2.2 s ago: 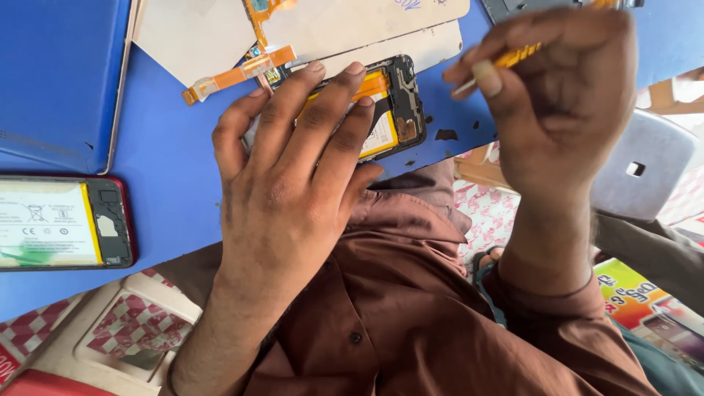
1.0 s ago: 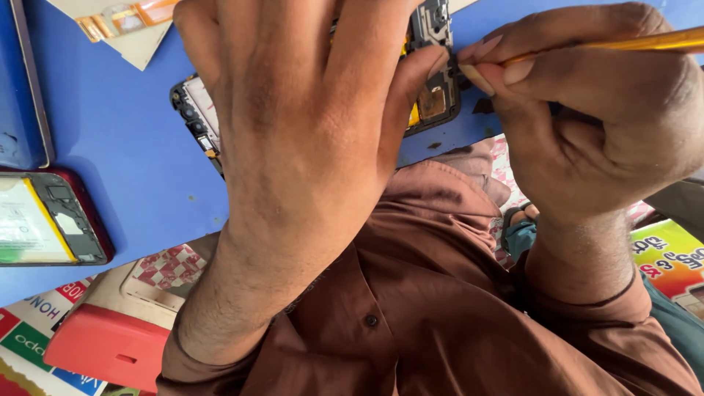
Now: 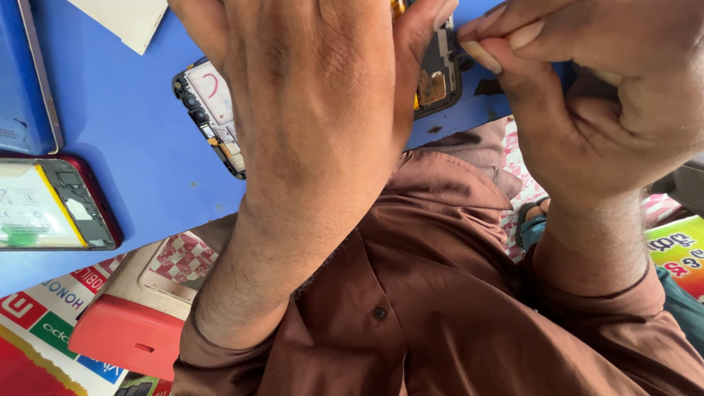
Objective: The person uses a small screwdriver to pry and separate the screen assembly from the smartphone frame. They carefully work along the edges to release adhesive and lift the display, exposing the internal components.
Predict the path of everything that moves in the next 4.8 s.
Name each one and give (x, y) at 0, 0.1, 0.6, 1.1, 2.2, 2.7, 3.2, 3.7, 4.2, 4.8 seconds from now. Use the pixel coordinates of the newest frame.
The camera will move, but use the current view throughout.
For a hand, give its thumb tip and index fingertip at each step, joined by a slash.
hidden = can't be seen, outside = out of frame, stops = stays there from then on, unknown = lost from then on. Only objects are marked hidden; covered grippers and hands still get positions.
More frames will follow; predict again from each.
small orange screwdriver: hidden hidden hidden (552, 22) (613, 31) (597, 51) (594, 49) (572, 21) outside outside
opened black smartphone: (321, 75) (322, 75) (323, 74) (326, 75) (327, 74) (326, 75) (318, 78) (315, 73) (357, 56) (345, 56)
left hand: (419, 19)/outside (414, 27)/outside (399, 27)/outside (399, 23)/outside (428, 12)/outside (390, 22)/(385, 10) (391, 8)/(375, 11) (406, 32)/outside (457, 29)/outside (453, 11)/outside
right hand: (504, 59)/(515, 68) (506, 57)/(516, 65) (506, 56)/(516, 65) (506, 52)/(516, 64) (510, 44)/(521, 60) (503, 45)/(511, 67) (497, 34)/(509, 65) (533, 17)/(560, 28) (524, 45)/(564, 48) (507, 45)/(548, 55)

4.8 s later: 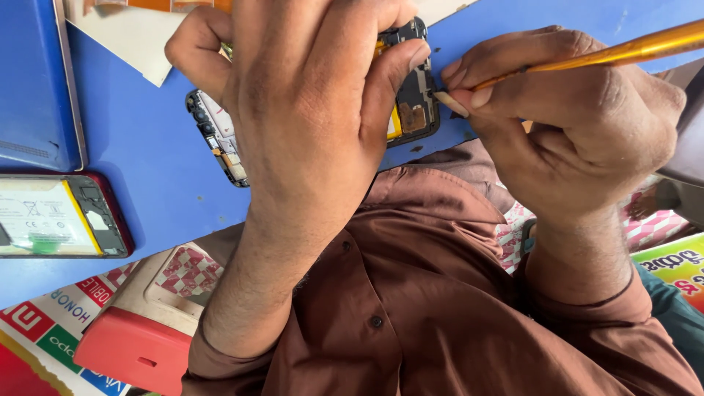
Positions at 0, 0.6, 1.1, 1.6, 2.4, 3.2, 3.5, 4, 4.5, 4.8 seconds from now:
small orange screwdriver: (594, 58) (571, 70) (559, 66) (558, 69) (557, 70) (556, 56) (559, 55) (565, 59) (571, 67) (573, 67)
opened black smartphone: (315, 101) (307, 107) (297, 106) (295, 105) (293, 105) (291, 108) stops
left hand: (408, 63)/(393, 28) (401, 75)/(386, 14) (391, 73)/(371, 10) (384, 74)/(364, 13) (382, 74)/(360, 9) (380, 71)/(357, 15) (381, 69)/(356, 24) (380, 60)/(360, 32) (384, 62)/(359, 40) (383, 62)/(360, 38)
right hand: (458, 90)/(490, 101) (442, 88)/(480, 102) (440, 85)/(478, 98) (425, 91)/(475, 103) (420, 88)/(470, 102) (431, 68)/(474, 85) (432, 68)/(474, 81) (434, 69)/(475, 84) (437, 72)/(477, 91) (428, 74)/(473, 94)

